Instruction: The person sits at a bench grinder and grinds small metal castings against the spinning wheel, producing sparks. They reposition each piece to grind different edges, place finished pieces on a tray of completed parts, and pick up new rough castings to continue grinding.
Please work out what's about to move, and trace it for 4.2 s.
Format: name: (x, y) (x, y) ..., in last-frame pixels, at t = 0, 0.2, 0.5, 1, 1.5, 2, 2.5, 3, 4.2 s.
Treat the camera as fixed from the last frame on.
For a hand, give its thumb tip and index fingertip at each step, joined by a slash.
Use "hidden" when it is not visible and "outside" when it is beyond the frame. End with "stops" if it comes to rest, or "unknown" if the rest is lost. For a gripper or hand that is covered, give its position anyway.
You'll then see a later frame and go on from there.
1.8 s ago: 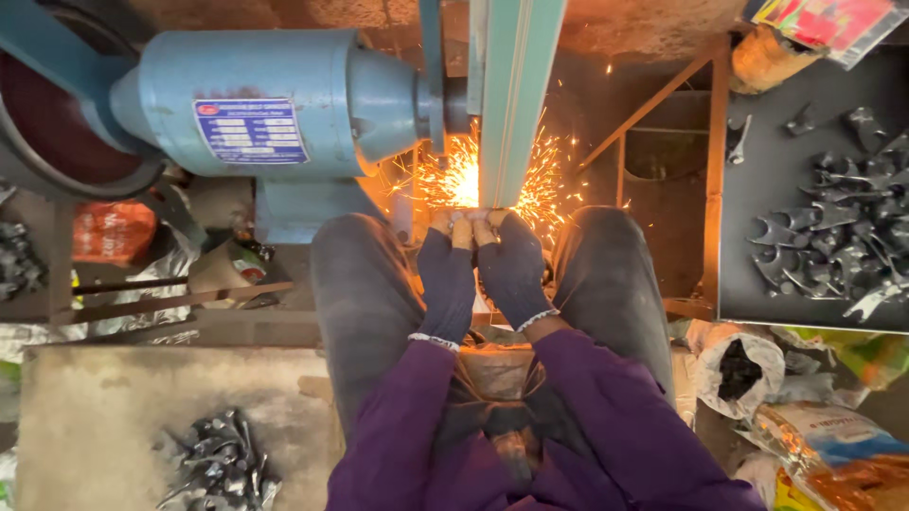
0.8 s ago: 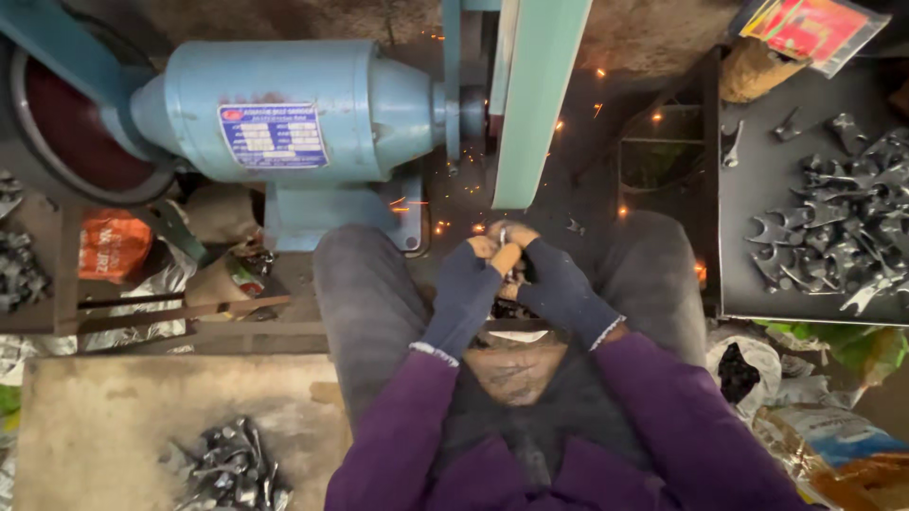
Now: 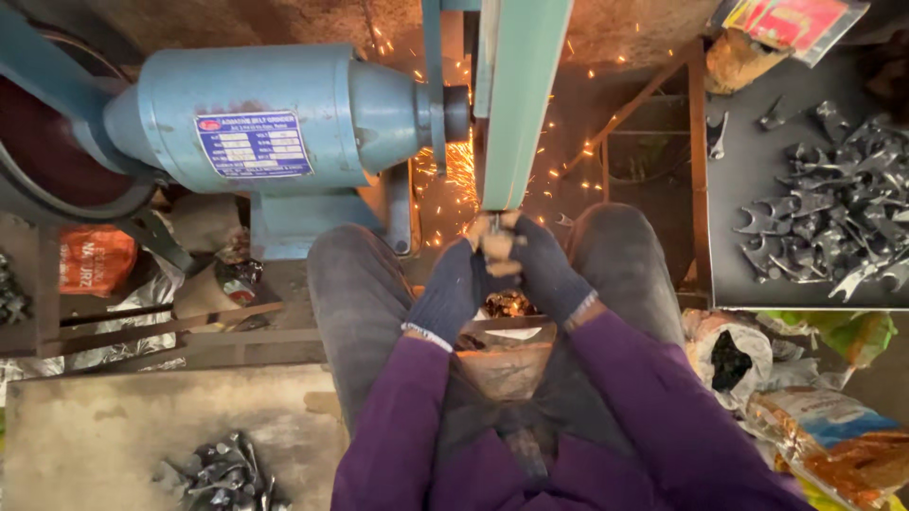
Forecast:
small forked metal casting: (716, 136) (716, 136) (716, 136) (699, 109) (493, 227) (525, 196) (494, 206) (471, 218) (486, 218)
left hand: (481, 221)/(504, 227) (498, 230)/(496, 232) (489, 226)/(484, 221) (550, 264)/(537, 246) (484, 238)/(488, 244) (526, 217)/(527, 219) (472, 218)/(477, 214) (456, 224)/(461, 215) (491, 220)/(495, 222)
right hand: (487, 241)/(482, 227) (508, 244)/(505, 226) (505, 234)/(501, 220) (698, 104)/(733, 85) (511, 241)/(509, 236) (533, 188)/(536, 164) (497, 226)/(494, 232) (476, 223)/(478, 223) (500, 236)/(493, 234)

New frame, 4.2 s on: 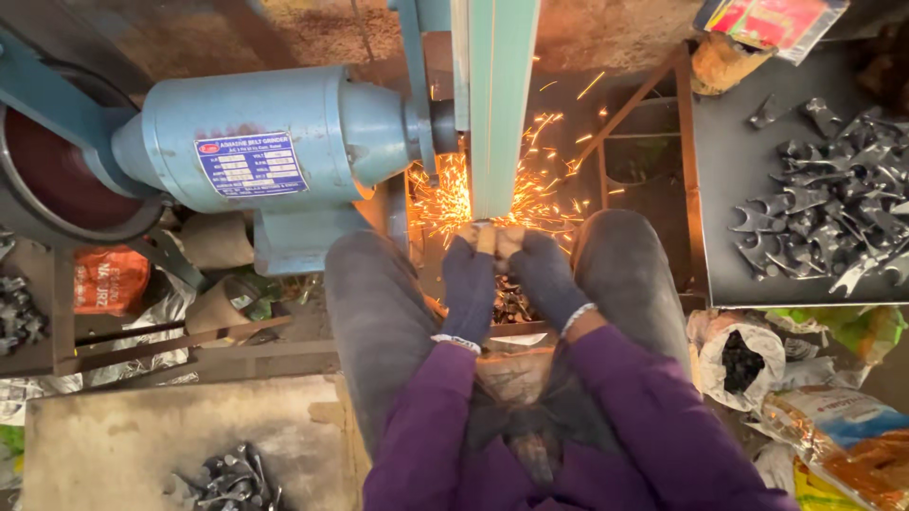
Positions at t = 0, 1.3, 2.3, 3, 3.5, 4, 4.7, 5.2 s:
small forked metal casting: (486, 227) (462, 224) (495, 238) (494, 237) (494, 230) hidden hidden hidden
small forked metal casting: (763, 114) (763, 114) (763, 114) (763, 114) (763, 114) (763, 114) (480, 232) (494, 240)
left hand: (488, 229)/(493, 231) (453, 233)/(455, 228) (478, 243)/(492, 241) (476, 243)/(502, 247) (493, 240)/(490, 239) (520, 274)/(504, 249) (470, 239)/(482, 237) (485, 244)/(482, 230)
right hand: (499, 244)/(492, 243) (469, 232)/(474, 236) (484, 264)/(473, 228) (487, 249)/(477, 235) (501, 250)/(501, 233) (693, 147)/(694, 116) (506, 254)/(515, 226) (502, 255)/(492, 265)

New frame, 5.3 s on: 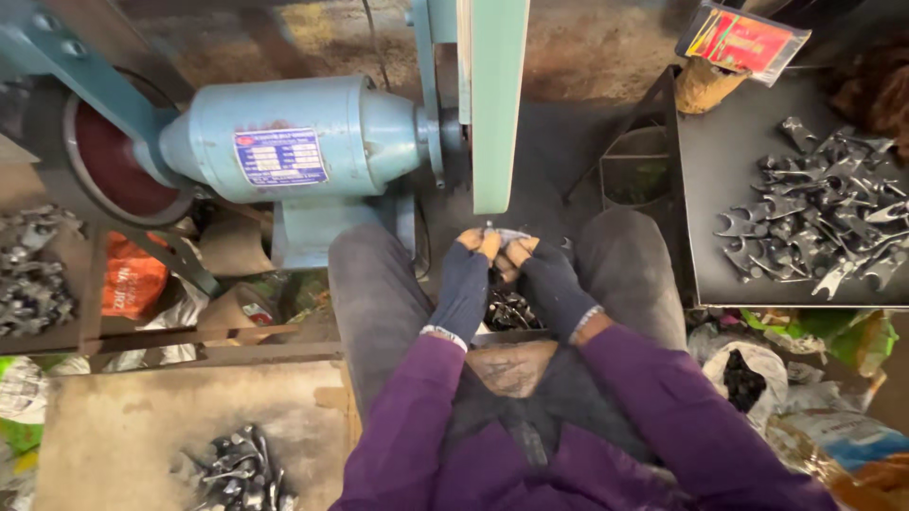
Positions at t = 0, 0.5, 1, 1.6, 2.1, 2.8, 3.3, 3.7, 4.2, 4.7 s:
small forked metal casting: (504, 236) (521, 214) (490, 227) (491, 245) (505, 231) (507, 233) (472, 224) (472, 229) (498, 243) (492, 243)
left hand: (493, 236)/(494, 229) (523, 228)/(523, 231) (475, 228)/(476, 222) (471, 239)/(472, 240) (503, 229)/(509, 239) (490, 232)/(493, 227) (460, 226)/(463, 225) (461, 235)/(468, 234) (479, 250)/(494, 253) (488, 254)/(492, 257)
right hand: (509, 245)/(497, 254) (528, 193)/(527, 174) (493, 235)/(498, 234) (496, 253)/(501, 246) (511, 244)/(503, 256) (519, 225)/(517, 228) (477, 233)/(483, 235) (476, 235)/(481, 232) (488, 267)/(480, 236) (486, 281)/(492, 230)

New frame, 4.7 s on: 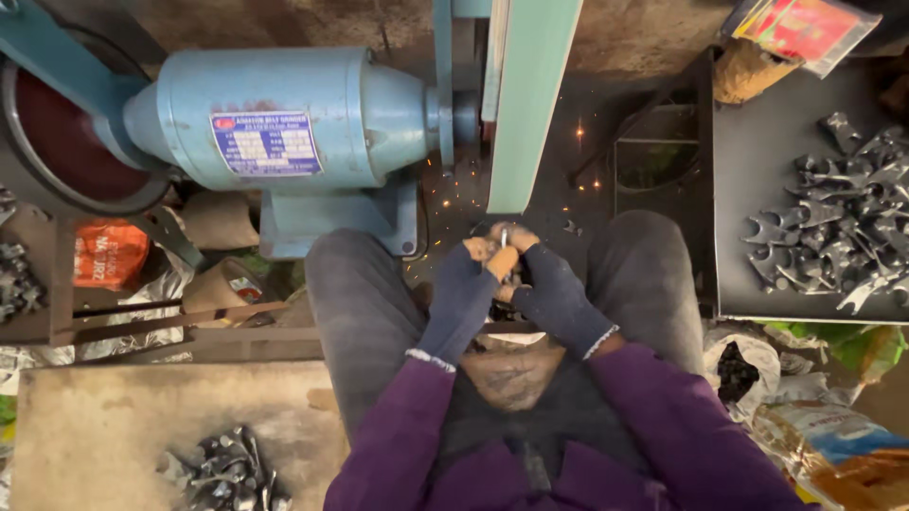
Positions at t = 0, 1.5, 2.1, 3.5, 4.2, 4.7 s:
small forked metal casting: (503, 240) (491, 226) hidden hidden hidden hidden
small forked metal casting: (771, 230) (771, 230) (751, 161) (503, 217) (503, 248) (519, 224)
left hand: (499, 253)/(502, 255) (486, 239)/(484, 237) (553, 258)/(545, 249) (487, 222)/(489, 215) (481, 234)/(481, 236) (516, 222)/(521, 233)
right hand: (496, 285)/(505, 229) (511, 248)/(509, 235) (728, 166)/(751, 156) (509, 230)/(511, 230) (505, 255)/(506, 242) (523, 240)/(516, 260)

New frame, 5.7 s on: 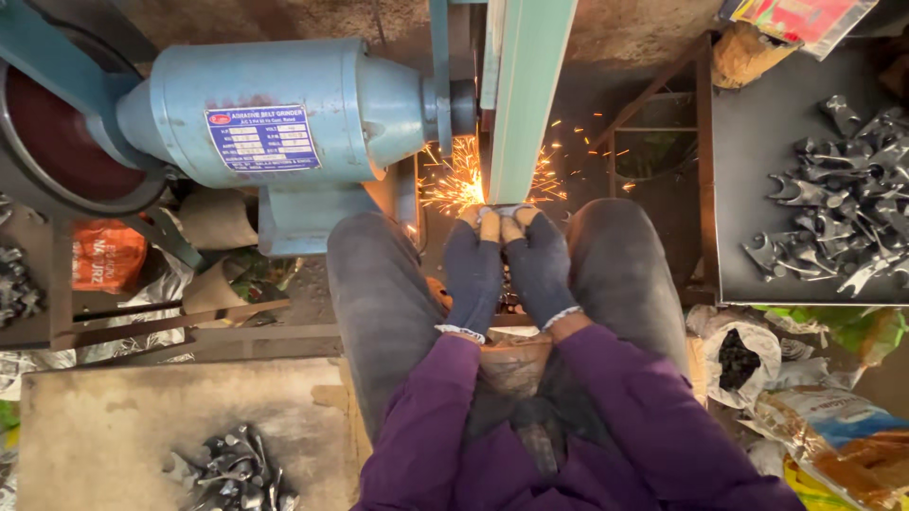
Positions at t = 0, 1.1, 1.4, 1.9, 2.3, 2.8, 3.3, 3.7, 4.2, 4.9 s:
small forked metal casting: (501, 212) (508, 233) (504, 219) (507, 255) (503, 221) (506, 218) hidden hidden hidden hidden
small forked metal casting: hidden hidden hidden hidden hidden hidden hidden (732, 184) (509, 230) (533, 191)
left hand: (489, 216)/(492, 213) (492, 230)/(506, 240) (486, 225)/(501, 220) (495, 238)/(513, 249) (483, 222)/(510, 228) (497, 227)/(496, 224) (540, 264)/(519, 242) (562, 245)/(554, 234) (489, 233)/(485, 231) (530, 216)/(531, 214)
right hand: (507, 223)/(506, 218) (498, 265)/(488, 222) (499, 230)/(485, 213) (497, 280)/(489, 228) (499, 230)/(488, 218) (512, 226)/(506, 218) (749, 178)/(759, 154) (750, 164)/(750, 151) (513, 245)/(509, 247) (546, 188)/(548, 165)

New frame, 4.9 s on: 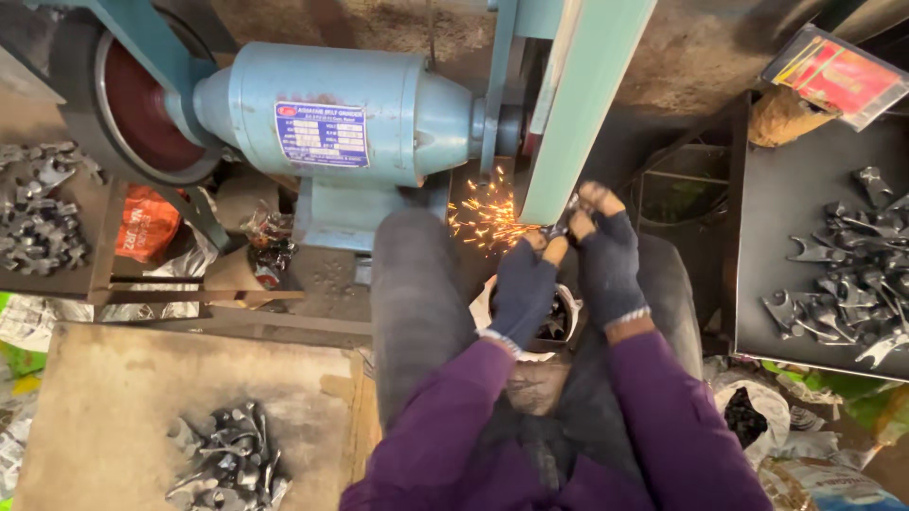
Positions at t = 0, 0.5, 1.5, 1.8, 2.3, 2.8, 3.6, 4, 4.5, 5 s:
small forked metal casting: (562, 220) (523, 233) (550, 237) (521, 235) (555, 242) (518, 234) (522, 252) (534, 249) (532, 267) (530, 245)
left hand: (557, 244)/(557, 242) (506, 232)/(506, 229) (553, 237)/(559, 254) (521, 236)/(520, 235) (535, 242)/(541, 238) (505, 231)/(506, 231) (509, 252)/(512, 250) (515, 248)/(527, 250) (521, 263)/(529, 270) (507, 252)/(533, 254)
right hand: (576, 219)/(581, 198) (526, 242)/(532, 242) (560, 252)/(552, 265) (519, 267)/(509, 264) (579, 229)/(576, 224) (523, 244)/(525, 244) (525, 269)/(526, 247) (528, 264)/(514, 241) (520, 302)/(535, 248) (524, 253)/(514, 240)

